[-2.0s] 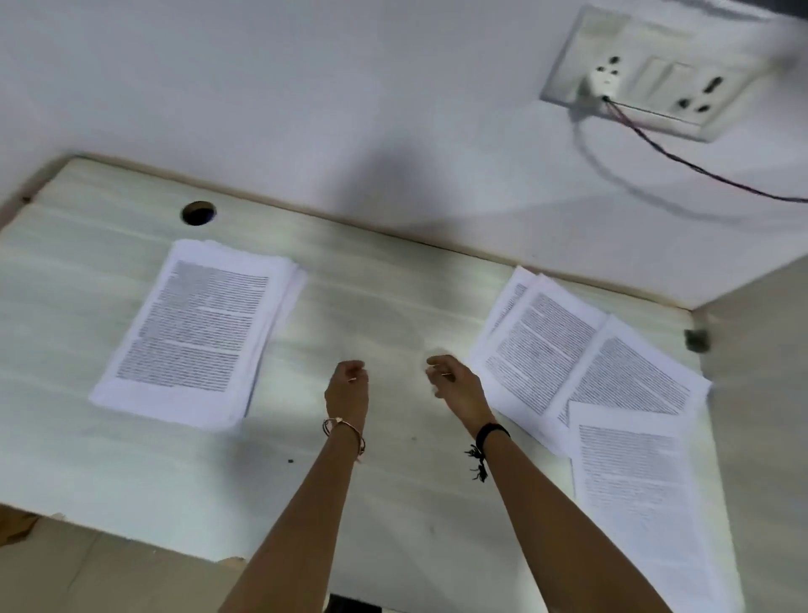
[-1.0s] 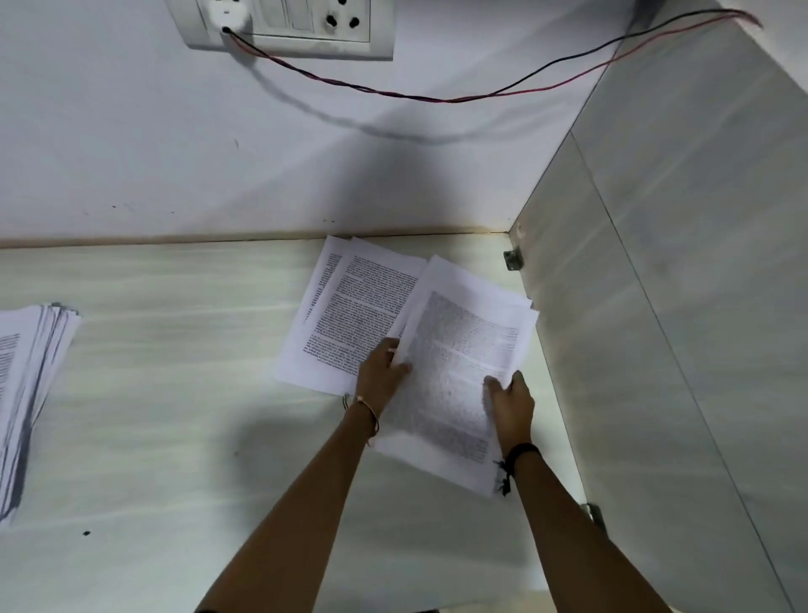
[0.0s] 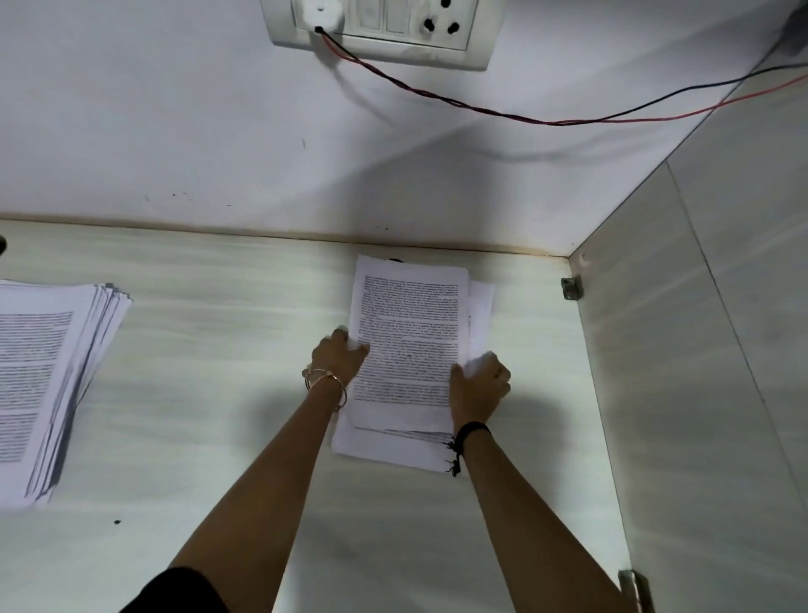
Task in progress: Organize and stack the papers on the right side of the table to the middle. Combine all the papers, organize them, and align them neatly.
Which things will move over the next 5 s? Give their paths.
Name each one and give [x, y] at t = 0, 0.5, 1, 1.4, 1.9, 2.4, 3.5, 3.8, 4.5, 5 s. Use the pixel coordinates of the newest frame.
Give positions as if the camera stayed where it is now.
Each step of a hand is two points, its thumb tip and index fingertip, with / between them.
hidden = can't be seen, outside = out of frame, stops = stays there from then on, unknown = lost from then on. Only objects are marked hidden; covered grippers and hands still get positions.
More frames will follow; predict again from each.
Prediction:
loose printed sheets: [408, 356] [349, 365] [321, 410] [315, 413] [265, 408] [292, 439] [329, 462] [319, 434] [103, 427] outside
left hand: [370, 344]/[350, 342] [329, 377]/[324, 369] [240, 439]/[218, 443] [241, 410]/[223, 414] [249, 460]/[254, 451] [263, 492]/[265, 471] [270, 416]/[254, 397] [273, 454]/[272, 447] [56, 456]/[59, 425] outside
right hand: [454, 369]/[481, 358] [431, 374]/[448, 358] [413, 413]/[416, 379] [389, 402]/[388, 394] [358, 405]/[379, 399] [357, 396]/[374, 424] [377, 378]/[378, 353] [380, 394]/[389, 385] [211, 407]/[207, 389] [32, 402]/[58, 372]

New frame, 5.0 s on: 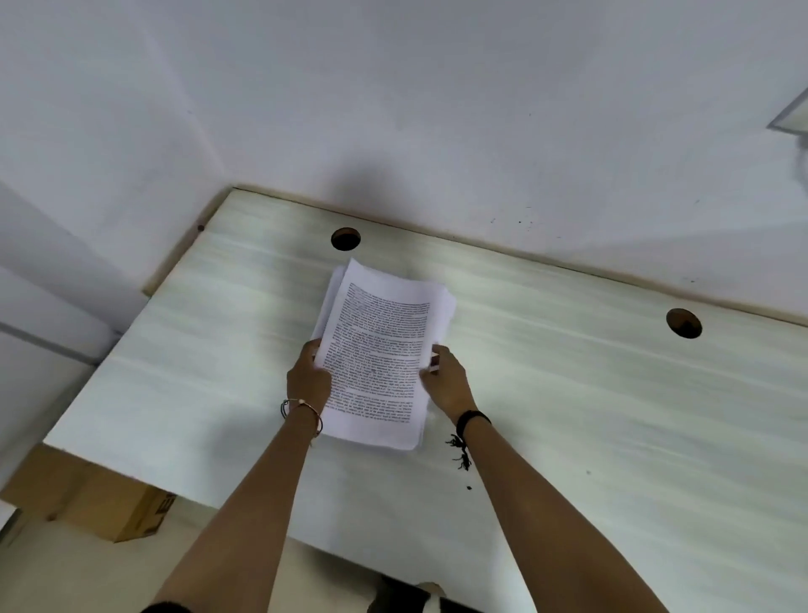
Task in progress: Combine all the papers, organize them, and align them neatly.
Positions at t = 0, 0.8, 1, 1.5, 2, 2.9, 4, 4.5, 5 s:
thick stack of printed paper: [372, 348] [379, 359] [399, 361] [500, 300] [540, 341] [569, 342] [554, 334] [564, 333] [571, 332]
left hand: [315, 372]/[324, 342] [360, 347]/[348, 341] [368, 353]/[365, 329] [451, 317]/[447, 297] [481, 347]/[465, 321] [547, 344]/[477, 297] [518, 340]/[497, 343] [542, 340]/[504, 316] [525, 298]/[506, 274]
right hand: [424, 370]/[430, 350] [418, 358]/[439, 344] [430, 359]/[443, 346] [541, 321]/[544, 300] [592, 344]/[590, 327] [674, 266]/[669, 260] [591, 342]/[603, 349] [596, 332]/[604, 323] [599, 324]/[646, 337]

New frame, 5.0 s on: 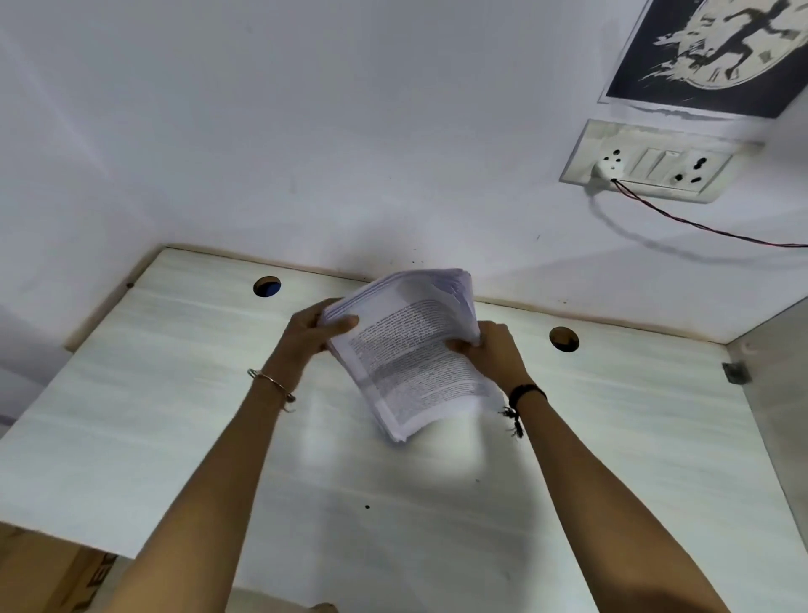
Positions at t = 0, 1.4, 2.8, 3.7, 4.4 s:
thick stack of printed paper: [412, 351] [417, 325] [420, 362] [436, 323] [426, 346]
left hand: [362, 325]/[359, 308] [373, 351]/[370, 340] [367, 376]/[361, 364] [401, 319]/[404, 308] [396, 347]/[393, 332]
right hand: [450, 344]/[477, 351] [467, 350]/[472, 350] [472, 376]/[483, 379] [469, 331]/[466, 313] [454, 352]/[457, 349]

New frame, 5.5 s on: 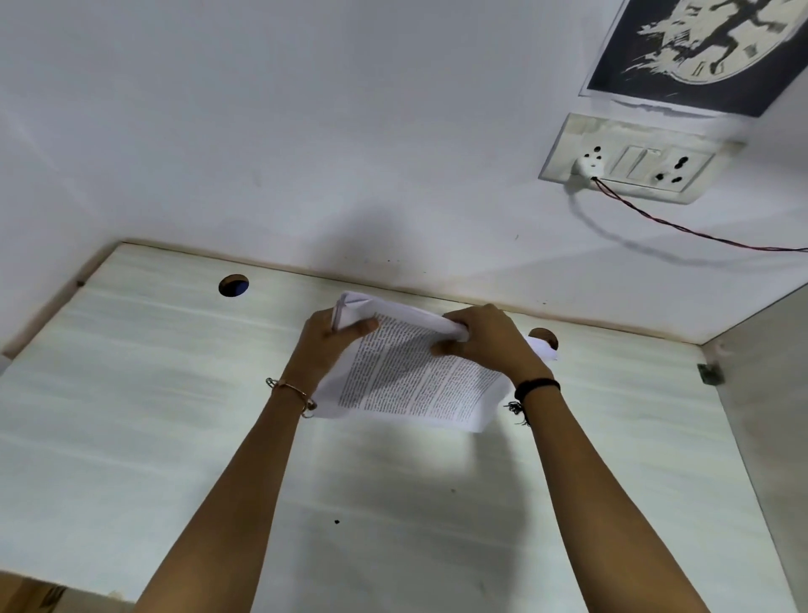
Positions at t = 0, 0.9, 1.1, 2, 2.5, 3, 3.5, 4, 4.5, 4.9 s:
thick stack of printed paper: [410, 364] [417, 366] [419, 361] [429, 364] [406, 391] [410, 380] [417, 353] [420, 341] stops
left hand: [375, 320]/[373, 308] [362, 371]/[358, 356] [351, 348]/[358, 345] [368, 354]/[360, 335] [366, 321]/[356, 323] [385, 303]/[376, 317] [393, 359]/[398, 341] [385, 348]/[381, 335] [379, 336]/[368, 353] [406, 318]/[402, 319]
right hand: [431, 349]/[444, 342] [470, 384]/[478, 369] [472, 380]/[478, 365] [470, 380]/[481, 364] [486, 357]/[486, 343] [440, 363]/[457, 369] [461, 335]/[471, 345] [453, 345]/[457, 355] [464, 302]/[485, 264] [455, 312]/[427, 297]

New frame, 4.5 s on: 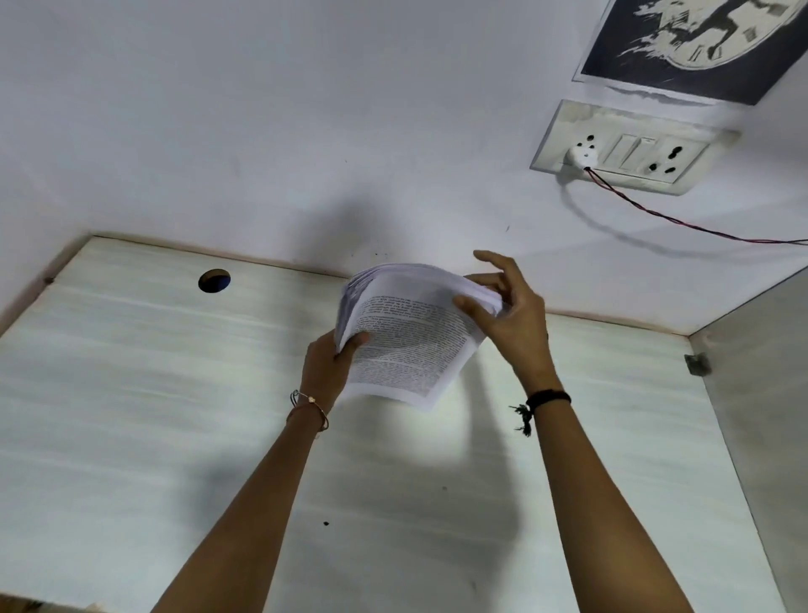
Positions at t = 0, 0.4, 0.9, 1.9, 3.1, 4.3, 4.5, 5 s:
thick stack of printed paper: [410, 335] [411, 340] [402, 373] [404, 346] [394, 424] stops
left hand: [366, 334]/[355, 351] [394, 315]/[389, 316] [395, 343]/[388, 346] [369, 370]/[363, 368] [344, 445]/[342, 402] [399, 444]/[372, 404] [390, 439]/[366, 403] [379, 434]/[359, 402]
right hand: [454, 299]/[476, 259] [445, 309]/[415, 294] [416, 356]/[415, 344] [425, 371]/[428, 364] [436, 411]/[454, 398] [428, 364]/[438, 343] [413, 379]/[424, 353] [430, 353]/[446, 334]

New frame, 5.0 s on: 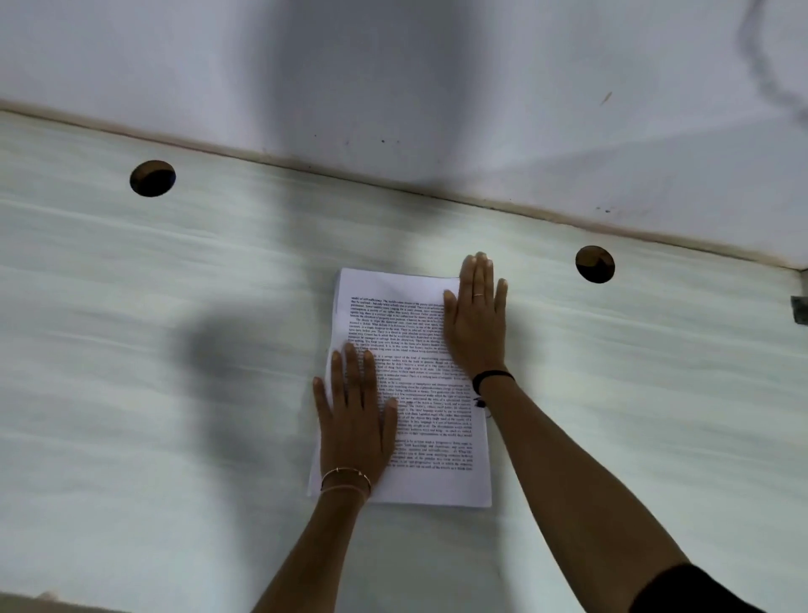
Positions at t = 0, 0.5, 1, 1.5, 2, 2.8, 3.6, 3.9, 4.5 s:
left hand: [387, 396]/[361, 353] [394, 370]/[383, 328] [399, 350]/[396, 310] [386, 358]/[367, 320] [369, 422]/[356, 381] [372, 420]/[356, 379] [339, 428]/[328, 387] [403, 419]/[371, 375] [339, 419]/[321, 377]
right hand: [456, 289]/[479, 262] [429, 389]/[449, 350] [433, 386]/[451, 349] [431, 387]/[450, 348] [419, 413]/[426, 372] [419, 413]/[429, 372] [450, 408]/[463, 368] stops

